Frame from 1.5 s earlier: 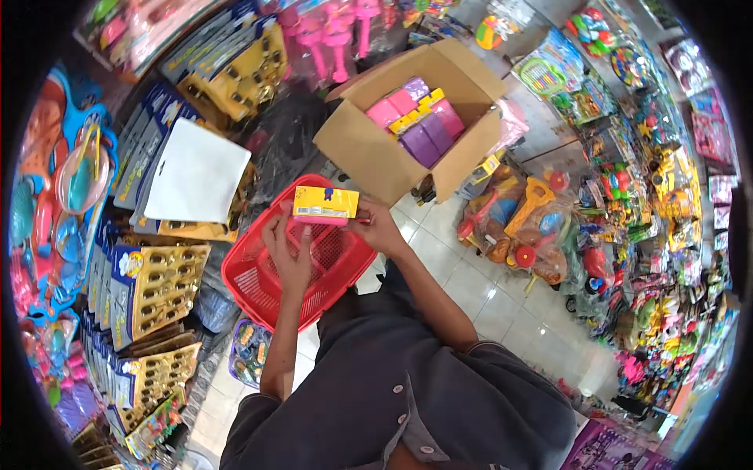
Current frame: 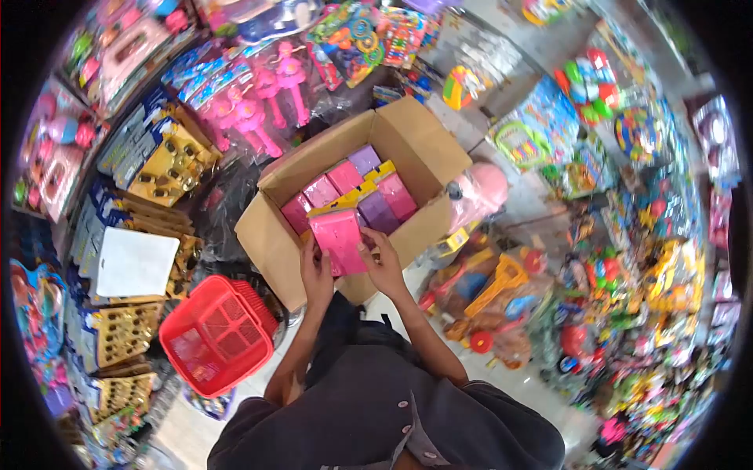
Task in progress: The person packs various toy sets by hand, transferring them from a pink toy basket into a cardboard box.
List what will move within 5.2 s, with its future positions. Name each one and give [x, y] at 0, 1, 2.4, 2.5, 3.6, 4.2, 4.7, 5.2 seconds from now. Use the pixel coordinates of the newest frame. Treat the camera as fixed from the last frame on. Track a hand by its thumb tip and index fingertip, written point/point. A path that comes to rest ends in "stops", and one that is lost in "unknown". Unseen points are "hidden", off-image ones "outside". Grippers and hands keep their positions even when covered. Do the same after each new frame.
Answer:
pink toy pack with yellow header card: [339, 241] [298, 211] [323, 253] [323, 253] hidden hidden hidden hidden
brown cardboard box: [351, 200] [351, 200] [360, 223] [363, 224] [367, 198] [366, 215] [353, 201] [366, 179]
left hand: [327, 249]/[317, 234] [298, 203]/[295, 201] [303, 302]/[281, 284] [314, 301]/[289, 282] [345, 305]/[358, 284] [366, 335]/[374, 307] [341, 302]/[347, 278] [372, 243]/[369, 212]
right hand: [360, 246]/[364, 228] [311, 213]/[307, 208] [335, 327]/[327, 298] [342, 328]/[336, 298] [361, 295]/[359, 292] [400, 326]/[394, 309] [356, 289]/[349, 268] [372, 216]/[380, 204]

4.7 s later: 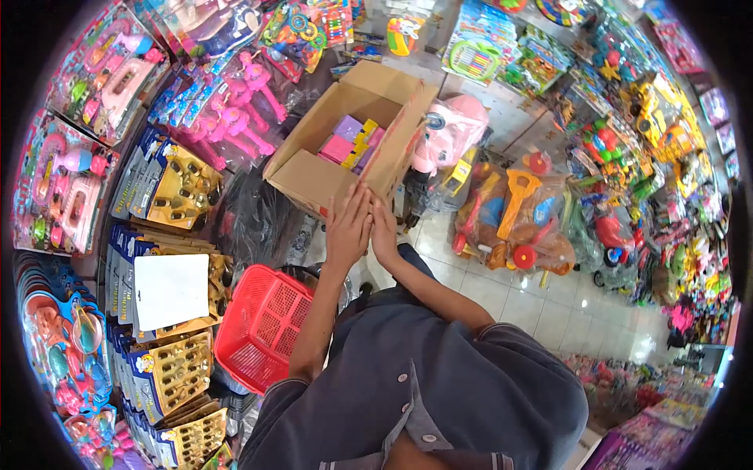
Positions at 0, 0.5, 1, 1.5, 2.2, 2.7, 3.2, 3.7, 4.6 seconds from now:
brown cardboard box: [349, 145] [359, 126] [359, 131] [360, 115] [342, 138] [332, 148] [333, 148] [335, 144] [351, 146]
left hand: [370, 216]/[367, 192] [380, 175]/[367, 151] unknown
right hand: [378, 202]/[366, 189] [371, 153]/[373, 142] [422, 112]/[427, 104] [429, 80]/[418, 81] [332, 139]/[328, 136] [275, 182]/[261, 168] [278, 181]/[268, 170] [297, 193]/[284, 178] [348, 131]/[346, 126]

